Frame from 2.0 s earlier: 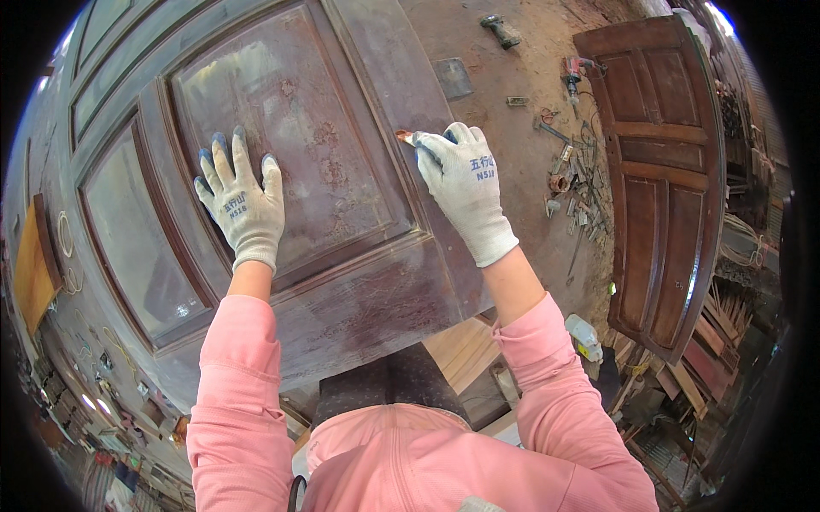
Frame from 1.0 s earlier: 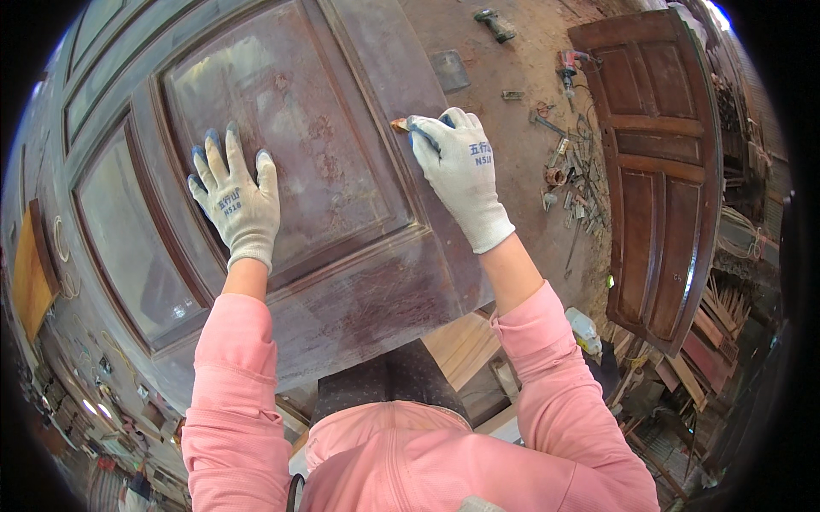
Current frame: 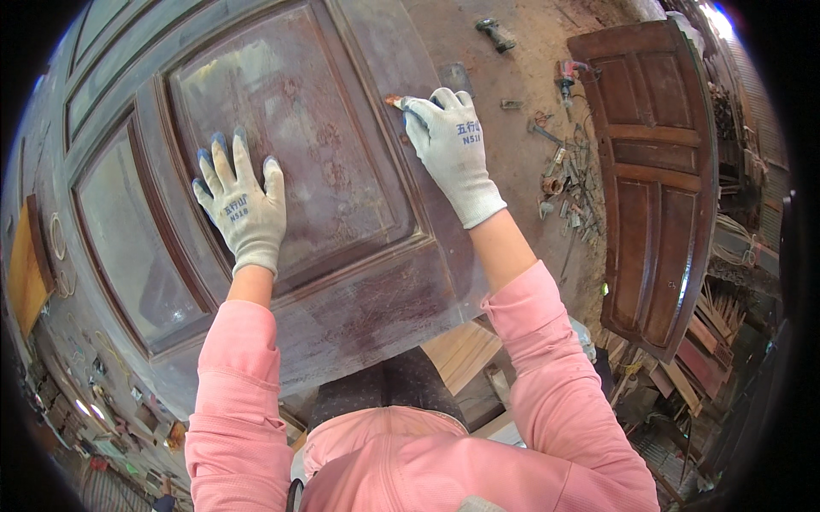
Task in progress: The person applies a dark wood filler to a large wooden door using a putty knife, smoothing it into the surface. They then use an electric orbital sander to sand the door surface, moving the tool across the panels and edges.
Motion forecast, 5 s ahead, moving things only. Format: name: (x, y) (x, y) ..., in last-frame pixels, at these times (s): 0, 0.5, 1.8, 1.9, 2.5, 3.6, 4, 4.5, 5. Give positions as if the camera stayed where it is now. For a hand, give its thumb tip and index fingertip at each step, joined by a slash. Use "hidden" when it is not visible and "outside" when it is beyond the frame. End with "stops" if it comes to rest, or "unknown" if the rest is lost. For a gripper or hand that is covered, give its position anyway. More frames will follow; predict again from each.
small putty knife with brown filler: (401, 102) (403, 101) (405, 112) (405, 107) (404, 94) (416, 144) (420, 136) (417, 143) (427, 145)
right hand: (410, 117)/(406, 104) (414, 114)/(412, 104) (418, 121)/(413, 108) (418, 115)/(415, 104) (415, 107)/(412, 96) (428, 165)/(423, 149) (434, 152)/(430, 139) (427, 161)/(422, 146) (452, 157)/(446, 148)

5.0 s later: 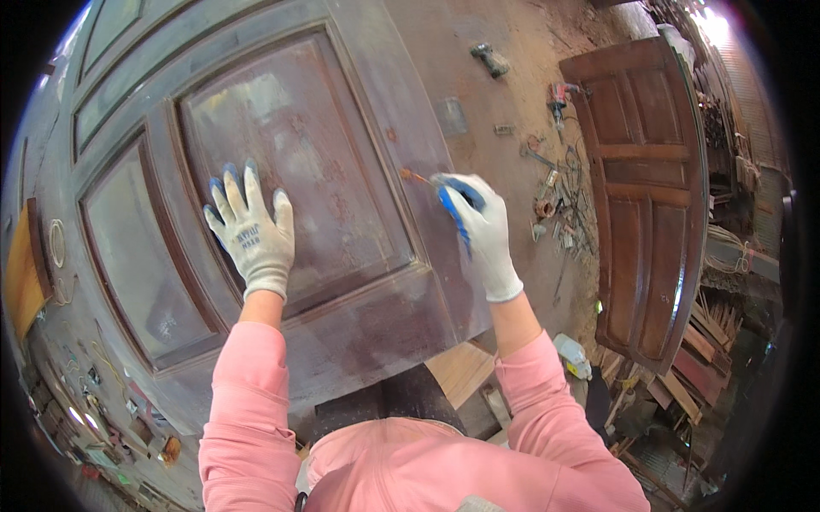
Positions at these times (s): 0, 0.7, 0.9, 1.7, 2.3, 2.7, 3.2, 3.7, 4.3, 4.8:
small putty knife with brown filler: (424, 179) (472, 210) (473, 204) (473, 205) (474, 198) (475, 203) (472, 224) (611, 163) (461, 19) (356, 1)
left hand: (277, 194)/(247, 164) (322, 201)/(272, 155) (411, 190)/(354, 118) (397, 150)/(343, 86) (333, 149)/(309, 111) (335, 149)/(313, 111) (393, 174)/(371, 137) (458, 177)/(429, 144) (465, 190)/(436, 164) (415, 97)/(382, 78)
right hand: (447, 191)/(441, 182) (488, 213)/(477, 208) (487, 210)/(471, 205) (485, 211)/(472, 203) (487, 203)/(472, 204) (488, 204)/(475, 203) (490, 214)/(472, 219) (617, 152)/(608, 149) (478, 20)/(461, 19) (377, 3)/outside

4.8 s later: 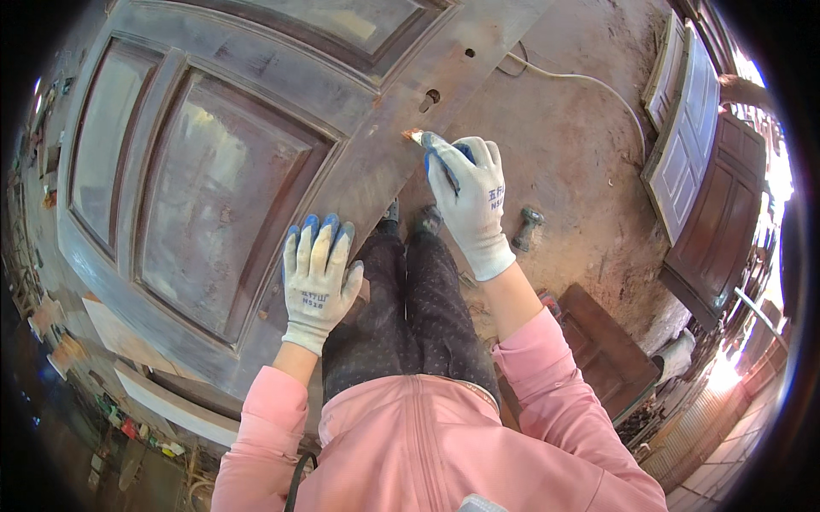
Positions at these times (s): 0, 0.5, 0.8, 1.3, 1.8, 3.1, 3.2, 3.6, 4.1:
small putty knife with brown filler: (419, 137) (413, 143) (417, 149) (418, 147) (416, 155) (505, 190) (520, 189) (550, 162) (559, 129)
left hand: (354, 264)/(345, 228) (353, 268)/(346, 232) (354, 268)/(346, 233) (353, 267)/(348, 233) (354, 269)/(346, 234) (366, 251)/(354, 207) (388, 224)/(375, 174) (409, 199)/(389, 147) (427, 163)/(400, 116)
right hand: (432, 160)/(429, 141) (424, 173)/(422, 154) (429, 179)/(425, 157) (428, 177)/(425, 159) (429, 176)/(426, 155) (514, 203)/(509, 192) (531, 204)/(525, 194) (563, 171)/(554, 164) (573, 138)/(565, 132)

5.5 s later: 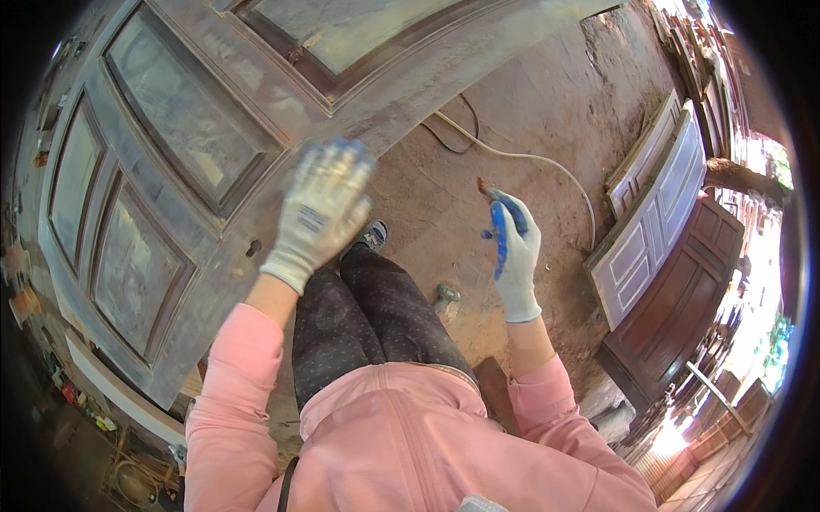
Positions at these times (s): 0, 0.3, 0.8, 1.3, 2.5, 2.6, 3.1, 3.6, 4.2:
small putty knife with brown filler: (488, 192) (417, 122) (401, 125) (407, 119) (403, 123) (401, 130) (397, 130) (419, 118) (507, 180)
left hand: (365, 199)/(365, 162) (295, 147)/(282, 112) (297, 148)/(283, 113) stops
right hand: (498, 207)/(492, 194) (429, 144)/(427, 126) (406, 146)/(406, 134) (413, 144)/(415, 134) (410, 144)/(411, 132) (405, 151)/(407, 140) (398, 152)/(401, 139) (425, 136)/(426, 122) (508, 197)/(509, 182)

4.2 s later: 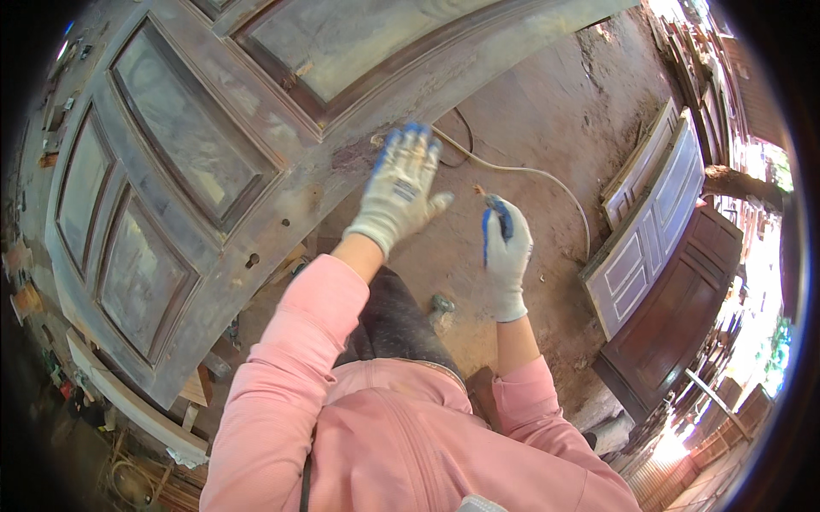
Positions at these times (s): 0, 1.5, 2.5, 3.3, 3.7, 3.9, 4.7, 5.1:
small putty knife with brown filler: (489, 198) (618, 126) (654, 103) (608, 48) (555, 36) (536, 36) (478, 50) (460, 48)
left hand: (444, 198)/(432, 143) (393, 206)/(348, 165) (584, 55)/(579, 31) (309, 220)/(272, 241) (454, 136)/(405, 118) (425, 153)/(377, 132) (422, 134)/(368, 117) (261, 268)/(225, 287)
right hand: (490, 215)/(491, 200) (626, 140)/(625, 128) (656, 111)/(655, 105) (618, 57)/(609, 50) (570, 48)/(558, 37) (554, 49)/(542, 37) (500, 59)/(483, 48) (481, 52)/(465, 44)

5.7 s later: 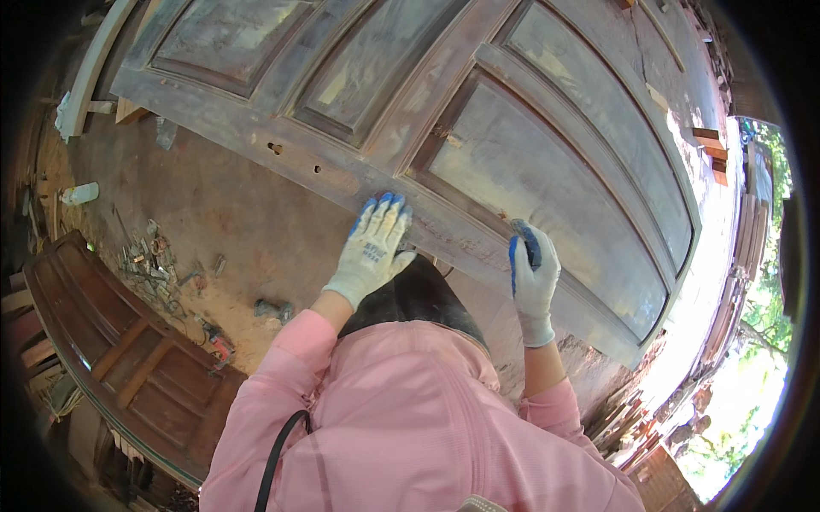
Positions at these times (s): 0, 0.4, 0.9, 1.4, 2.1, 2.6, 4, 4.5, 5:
small putty knife with brown filler: (512, 221) (502, 212) (426, 204) (336, 180) (228, 181) (200, 137) (113, 83) (122, 34) (126, 24)
left hand: (411, 252)/(402, 206) (376, 231)/(358, 190) (327, 263)/(323, 244) (243, 297)/(241, 293) (221, 337)/(223, 330) (179, 288)/(184, 284) (90, 195)/(97, 195) (97, 198)/(103, 199) (85, 158)/(90, 159)
right hand: (520, 241)/(520, 224) (506, 229)/(507, 214) (433, 218)/(434, 201) (342, 192)/(344, 177) (232, 185)/(235, 177) (202, 138)/(206, 137) (114, 83)/(117, 82) (120, 37)/(126, 33) (124, 28)/(129, 23)

